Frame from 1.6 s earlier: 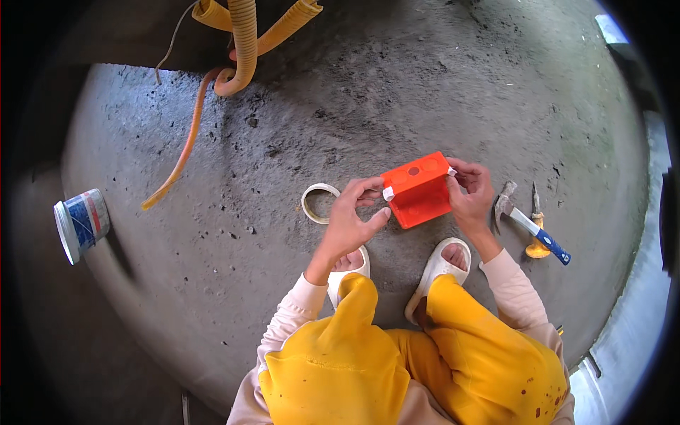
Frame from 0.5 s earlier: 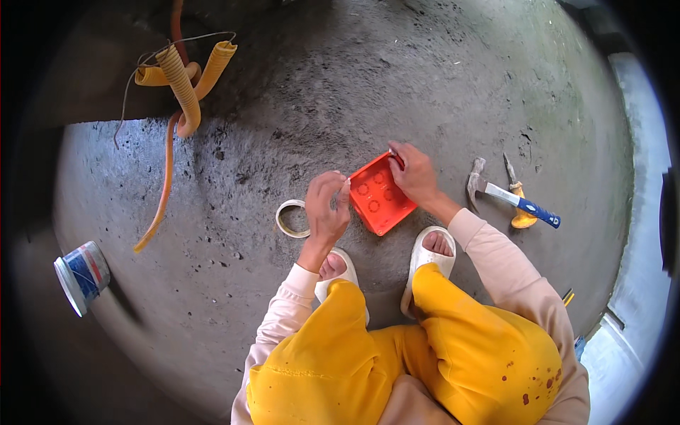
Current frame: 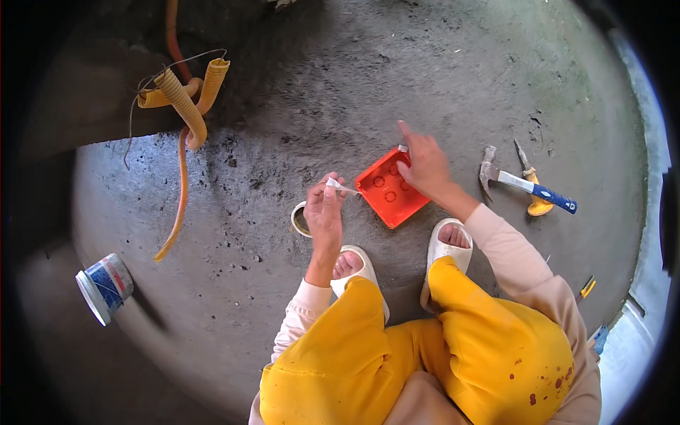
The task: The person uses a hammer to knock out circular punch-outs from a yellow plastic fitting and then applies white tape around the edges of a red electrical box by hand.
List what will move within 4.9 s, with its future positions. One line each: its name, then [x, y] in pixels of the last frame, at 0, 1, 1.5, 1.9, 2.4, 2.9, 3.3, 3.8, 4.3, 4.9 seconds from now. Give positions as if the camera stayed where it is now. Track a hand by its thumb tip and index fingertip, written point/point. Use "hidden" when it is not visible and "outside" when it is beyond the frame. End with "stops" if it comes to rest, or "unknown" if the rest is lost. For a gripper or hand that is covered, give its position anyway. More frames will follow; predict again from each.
piece of white tape: [338, 186] [375, 204] [373, 203] [360, 201] [371, 188] [364, 184] [358, 183] [353, 184] [354, 201] [354, 201]
piece of white tape: hidden hidden hidden [384, 167] [395, 174] [386, 177] [383, 177] [397, 194] [432, 190] [430, 194]
left hand: [329, 188]/[330, 180] [367, 210]/[365, 206] [367, 208]/[367, 206] [340, 196]/[359, 195] [352, 200]/[347, 193] [360, 185]/[354, 183] [356, 183]/[350, 182] [359, 181]/[348, 182] [414, 209]/[402, 198] [420, 197]/[416, 197]
right hand: [405, 157]/[405, 130] [377, 208]/[377, 194] [378, 210]/[376, 201] [378, 192]/[382, 168] [381, 189]/[390, 170] [371, 183]/[383, 172] [365, 182]/[379, 173] [389, 210]/[395, 190] [456, 200]/[433, 183] [451, 201]/[445, 192]

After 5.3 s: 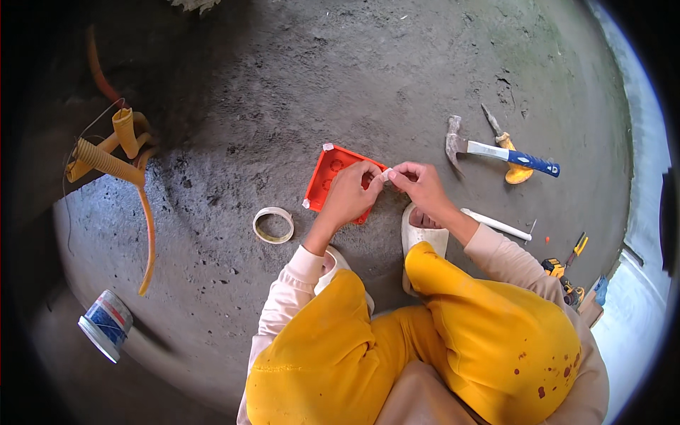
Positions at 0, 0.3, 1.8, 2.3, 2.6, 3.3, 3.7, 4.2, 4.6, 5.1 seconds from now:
roll of white tape: [273, 225] [273, 225] [273, 225] [273, 225] [273, 225] [276, 221] [300, 239] [281, 231] [289, 243] [270, 225]
left hand: [383, 179]/[377, 176] [383, 174]/[376, 173] [380, 173]/[376, 168] [369, 185]/[367, 175] [358, 205]/[356, 195] [298, 235]/[290, 231] [328, 260]/[317, 257] [311, 242]/[305, 245] [320, 252]/[314, 258] [286, 225]/[270, 226]
right hand: [390, 174]/[388, 176] [390, 172]/[389, 172] [393, 170]/[393, 163] [377, 167]/[391, 160] [382, 178]/[401, 172] [346, 232]/[337, 219] [324, 244]/[321, 237] [331, 244]/[327, 219] [332, 252]/[325, 243] [370, 201]/[363, 192]

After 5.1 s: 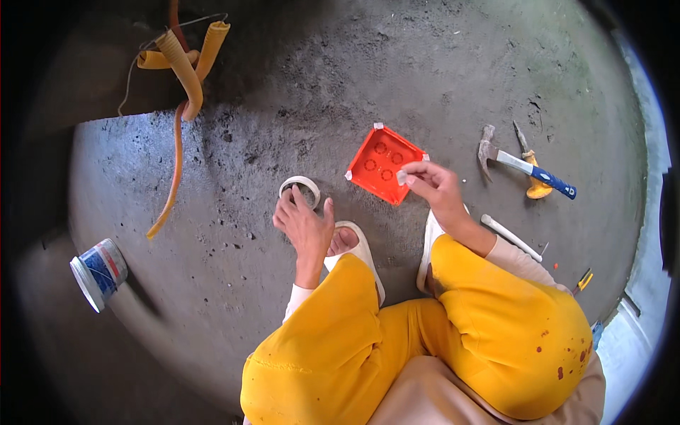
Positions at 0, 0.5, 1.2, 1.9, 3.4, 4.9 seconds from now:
piece of white tape: [402, 177] [395, 209] [402, 221] [413, 187] hidden hidden
left hand: [316, 197]/[300, 195] [394, 216]/[396, 216] [401, 227]/[395, 225] [393, 210]/[396, 199] [395, 208]/[396, 199] [354, 171]/[335, 153]
right hand: [405, 182]/[399, 173] [406, 214]/[397, 202] [410, 213]/[412, 211] [419, 186]/[422, 188] [434, 188]/[432, 170] [398, 171]/[404, 118]

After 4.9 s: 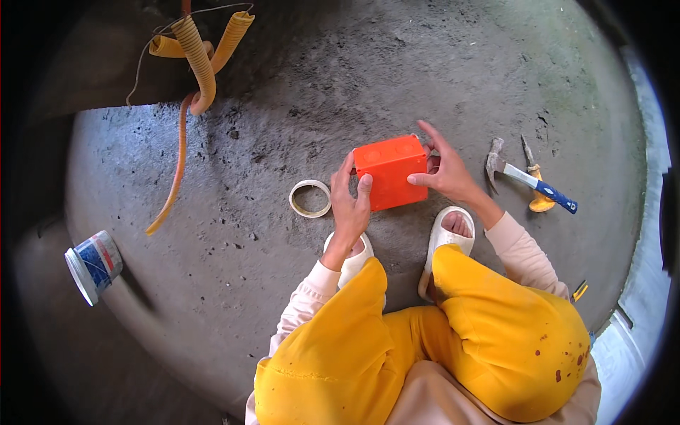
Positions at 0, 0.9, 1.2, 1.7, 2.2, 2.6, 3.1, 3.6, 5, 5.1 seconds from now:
roll of white tape: [310, 199] [310, 199] [323, 196] [360, 207] [338, 190] [374, 194] [326, 202] stops
piece of white tape: hidden hidden hidden hidden hidden hidden [381, 162] [356, 161] [355, 148] [360, 146]
left hand: [369, 175]/[349, 156] [329, 214]/[320, 197] [337, 213]/[328, 210] [378, 222]/[369, 217] [369, 205]/[362, 206] [374, 202]/[372, 208] [357, 198]/[341, 185] [361, 164]/[361, 168] [360, 151]/[355, 150] [361, 153]/[357, 145]
right hand: [412, 178]/[420, 126] [420, 167]/[425, 149] [394, 204]/[389, 183] [385, 205]/[390, 199] [383, 207]/[385, 181] [395, 210]/[382, 202] [422, 153]/[398, 141] [381, 151]/[381, 131] [366, 145]/[373, 142] [370, 145]/[373, 136]

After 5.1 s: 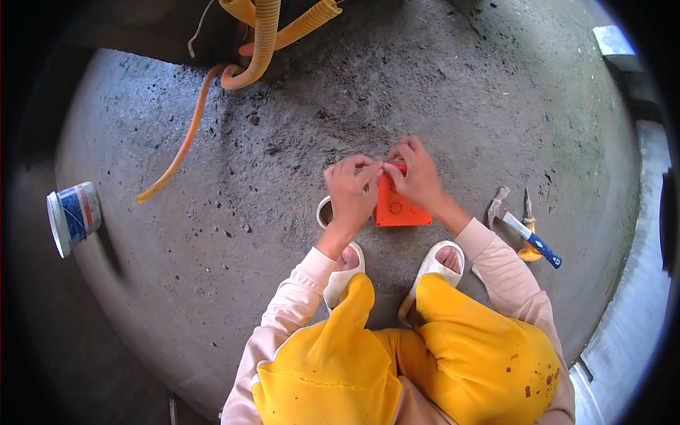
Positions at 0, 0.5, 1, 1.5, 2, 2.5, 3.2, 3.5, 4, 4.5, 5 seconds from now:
roll of white tape: [333, 212] [333, 212] [333, 212] [339, 214] [357, 215] [340, 200] [319, 193] stops
piece of white tape: hidden hidden hidden hidden hidden hidden hidden [416, 169] [420, 201] [427, 177] [427, 172]
left hand: [377, 173]/[375, 164] [374, 175]/[374, 168] [346, 224]/[343, 219] [342, 230]/[340, 221] [366, 238]/[359, 233] [364, 214]/[356, 220] [336, 199]/[334, 206] [358, 205]/[349, 194] [411, 201]/[406, 201] [423, 178]/[412, 178] [422, 170]/[411, 169]
right hand: [387, 166]/[392, 159] [387, 176]/[386, 167] [384, 174]/[380, 159] [379, 176]/[373, 162] [379, 224]/[374, 201] [385, 219]/[390, 212] [393, 227]/[395, 217] [470, 173]/[415, 164] [444, 199]/[436, 187] [430, 178]/[429, 182] [428, 174]/[427, 180]

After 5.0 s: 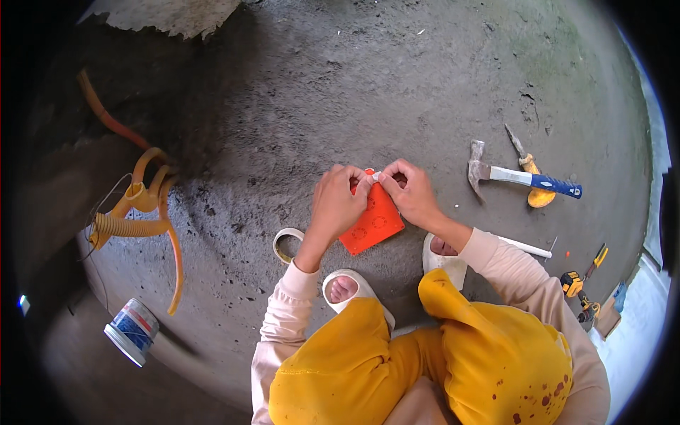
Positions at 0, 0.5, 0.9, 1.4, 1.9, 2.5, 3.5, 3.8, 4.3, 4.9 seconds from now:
red plastic electrical box: [371, 215] [371, 215] [371, 215] [367, 221] [355, 194] [363, 185] [344, 224] stops
roll of white tape: [290, 245] [290, 245] [290, 245] [290, 245] [290, 245] [299, 232] [281, 251] [291, 258] [274, 255] [275, 264]
piece of white tape: [376, 176] [375, 178] [376, 177] [370, 183] [354, 154] hidden hidden hidden hidden hidden
left hand: [369, 178]/[361, 181] [370, 176]/[358, 180] [372, 187]/[371, 180] [362, 184]/[358, 173] [304, 259]/[298, 255] [320, 251]/[312, 249] [319, 256]/[315, 265] [326, 257]/[324, 266] [313, 241]/[287, 241] [332, 226]/[334, 222]
right hand: [380, 176]/[384, 180] [379, 177]/[383, 182] [380, 180]/[383, 171] [381, 202]/[379, 172] [372, 234]/[356, 176] [385, 207]/[344, 160] [330, 262]/[314, 253] [341, 253]/[327, 256] [367, 193]/[342, 196] [362, 192]/[351, 177]

